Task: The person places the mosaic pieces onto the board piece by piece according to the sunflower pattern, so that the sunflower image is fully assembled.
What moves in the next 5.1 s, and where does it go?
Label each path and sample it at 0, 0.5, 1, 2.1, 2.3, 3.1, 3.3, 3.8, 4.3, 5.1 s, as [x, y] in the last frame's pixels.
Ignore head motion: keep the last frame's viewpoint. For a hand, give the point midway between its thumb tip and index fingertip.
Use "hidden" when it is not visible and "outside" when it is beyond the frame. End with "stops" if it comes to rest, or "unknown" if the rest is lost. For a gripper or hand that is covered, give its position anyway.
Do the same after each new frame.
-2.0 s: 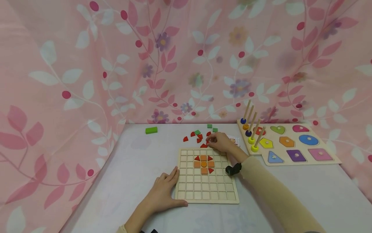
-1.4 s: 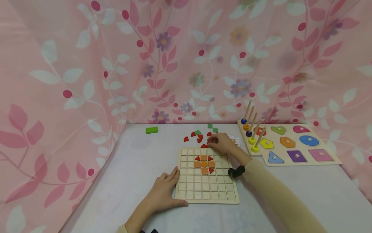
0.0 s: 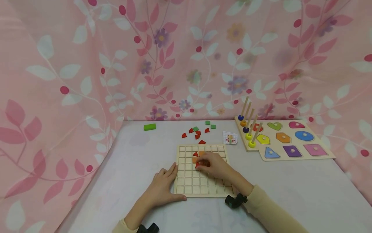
right hand: [194, 167] [194, 167] [193, 170] [195, 168] [195, 168] [209, 152] [210, 160] [210, 160] [212, 155] [214, 126]

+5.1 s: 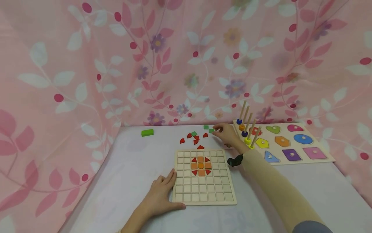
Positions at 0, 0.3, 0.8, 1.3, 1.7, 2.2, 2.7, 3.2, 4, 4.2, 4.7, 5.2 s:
green square mosaic piece: [212, 131] [212, 131] [212, 131] [211, 131] [211, 131] [211, 128] [211, 132] [210, 145] [207, 162] [203, 170] [202, 179] [202, 180]
right hand: [212, 131] [212, 130] [212, 131] [212, 131] [212, 131] [211, 130] [210, 133] [210, 146] [206, 165] [203, 172] [201, 182] [201, 182]

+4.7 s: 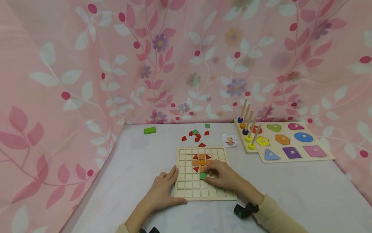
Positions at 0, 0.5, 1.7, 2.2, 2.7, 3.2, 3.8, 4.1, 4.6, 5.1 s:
right hand: [203, 178] [202, 179] [202, 179] [202, 178] [204, 169] [208, 142] [209, 122] [209, 121] [207, 125] [208, 125]

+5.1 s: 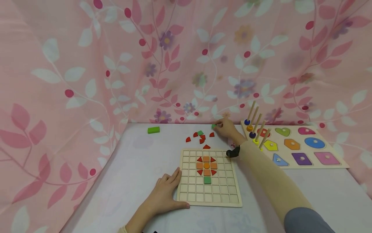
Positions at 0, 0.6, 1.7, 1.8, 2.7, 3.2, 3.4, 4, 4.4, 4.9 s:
green square mosaic piece: [214, 126] [214, 140] [210, 174] [210, 174] [208, 184] [208, 187] stops
right hand: [213, 126] [214, 141] [209, 176] [209, 177] [207, 186] [206, 190] [206, 190] [206, 190] [206, 190] [207, 184]

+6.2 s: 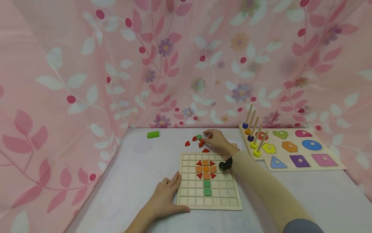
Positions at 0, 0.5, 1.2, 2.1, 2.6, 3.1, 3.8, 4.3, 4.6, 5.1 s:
green square mosaic piece: [199, 137] [199, 137] [199, 137] [199, 137] [199, 137] [208, 156] [208, 191] [209, 201] stops
right hand: [201, 137] [198, 137] [197, 137] [197, 137] [197, 138] [206, 158] [208, 194] [209, 206] stops

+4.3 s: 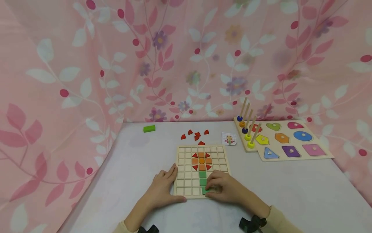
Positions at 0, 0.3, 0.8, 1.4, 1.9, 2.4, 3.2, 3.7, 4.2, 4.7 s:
right hand: [205, 195] [204, 196] [204, 196] [204, 197] [204, 196] [208, 164] [207, 130] [206, 132] stops

